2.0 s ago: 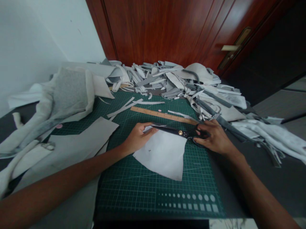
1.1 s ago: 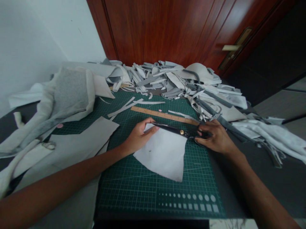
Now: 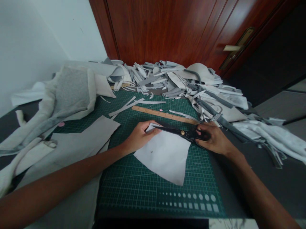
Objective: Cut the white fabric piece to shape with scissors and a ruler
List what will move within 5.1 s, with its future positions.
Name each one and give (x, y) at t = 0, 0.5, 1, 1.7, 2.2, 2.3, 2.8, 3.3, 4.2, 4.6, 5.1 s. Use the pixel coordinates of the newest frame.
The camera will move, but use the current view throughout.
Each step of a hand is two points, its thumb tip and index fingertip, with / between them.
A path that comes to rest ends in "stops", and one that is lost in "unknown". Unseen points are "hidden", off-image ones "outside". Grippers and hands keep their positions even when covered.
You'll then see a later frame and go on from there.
left hand: (161, 129)/(163, 130) (161, 129)/(163, 132) (161, 129)/(163, 135) (160, 130)/(159, 138) (161, 130)/(155, 139) (161, 130)/(159, 137) (160, 130)/(163, 135) (160, 129)/(162, 134) (159, 129)/(160, 134) (160, 130)/(158, 136) (159, 129)/(155, 137)

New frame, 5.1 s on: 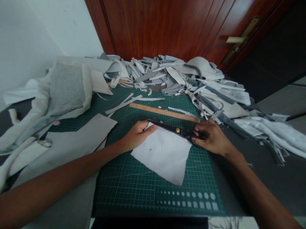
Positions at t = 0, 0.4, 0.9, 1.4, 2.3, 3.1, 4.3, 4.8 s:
white fabric piece: (164, 153) (163, 155) (164, 156) (164, 155) (164, 154) (161, 143) (167, 148) (166, 154)
black tailor's scissors: (178, 130) (177, 132) (176, 132) (176, 132) (176, 130) (182, 117) (178, 124) (180, 131)
left hand: (157, 127)/(152, 135) (158, 128)/(160, 133) (158, 128)/(158, 135) (157, 128)/(157, 136) (158, 127)/(162, 135) (154, 116)/(148, 129) (160, 126)/(164, 124) (160, 128)/(164, 130)
right hand: (190, 137)/(199, 138) (190, 140)/(197, 138) (189, 141)/(197, 139) (188, 140)/(197, 139) (188, 139)/(196, 139) (191, 130)/(199, 132) (190, 134)/(196, 132) (194, 137)/(201, 136)

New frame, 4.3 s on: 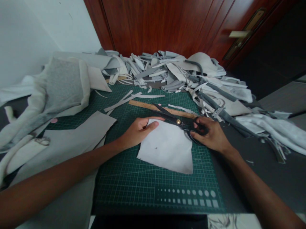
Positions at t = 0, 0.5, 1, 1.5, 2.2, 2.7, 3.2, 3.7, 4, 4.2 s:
white fabric piece: (167, 146) (166, 152) (160, 136) (158, 134) (160, 136) (154, 132) (155, 141) (153, 153) (165, 151) (166, 139)
black tailor's scissors: (178, 122) (180, 129) (186, 114) (167, 127) (169, 119) (173, 116) (181, 108) (184, 106) (190, 102) (198, 99)
left hand: (160, 124)/(164, 122) (160, 126)/(164, 128) (151, 118)/(158, 107) (164, 173)/(176, 150) (144, 151)/(152, 134) (154, 153)/(155, 138) (160, 152)/(176, 145) (172, 141)/(173, 132) (171, 126)/(167, 125) (162, 120)/(163, 120)
right hand: (190, 132)/(196, 130) (194, 135)/(202, 133) (197, 125)/(205, 125) (180, 135)/(188, 133) (182, 131)/(189, 131) (184, 128)/(192, 129) (190, 123)/(195, 127) (191, 122)/(197, 126) (195, 119)/(196, 125) (195, 122)/(200, 125)

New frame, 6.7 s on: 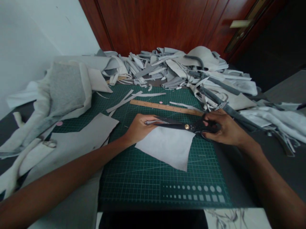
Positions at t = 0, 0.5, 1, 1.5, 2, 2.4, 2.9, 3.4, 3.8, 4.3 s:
black tailor's scissors: (187, 127) (187, 127) (187, 126) (188, 127) (187, 126) (190, 117) (186, 125) stops
left hand: (162, 126)/(165, 124) (160, 124)/(164, 124) (163, 124)/(164, 125) (163, 124)/(164, 125) (164, 124)/(165, 123) (165, 122)/(165, 122) (162, 120)/(158, 120) (161, 121)/(162, 121) (160, 122)/(160, 121) (162, 121)/(159, 122)
right hand: (201, 131)/(208, 128) (201, 132)/(208, 129) (201, 131)/(209, 130) (202, 131)/(209, 129) (202, 130)/(211, 130) (205, 125)/(213, 128) (201, 130)/(207, 128) (201, 129)/(207, 127) (199, 130)/(206, 128) (199, 130)/(207, 129)

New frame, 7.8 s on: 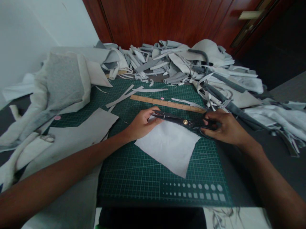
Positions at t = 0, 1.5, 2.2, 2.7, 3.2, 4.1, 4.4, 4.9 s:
white fabric piece: (169, 144) (167, 148) (166, 146) (166, 146) (166, 144) (161, 137) stops
black tailor's scissors: (185, 122) (185, 122) (184, 122) (184, 121) (191, 106) (183, 117) stops
left hand: (165, 119)/(161, 121) (163, 118)/(159, 120) (161, 117)/(158, 120) (162, 116)/(159, 120) (161, 114)/(158, 119) (166, 133)/(176, 128) (166, 136)/(174, 127) (176, 178)/(191, 162)
right hand: (200, 128)/(209, 128) (201, 129)/(209, 128) (199, 128)/(208, 128) (199, 128)/(208, 129) (204, 117)/(211, 122) (200, 122)/(205, 120) (201, 120)/(204, 120) (201, 118)/(199, 114)

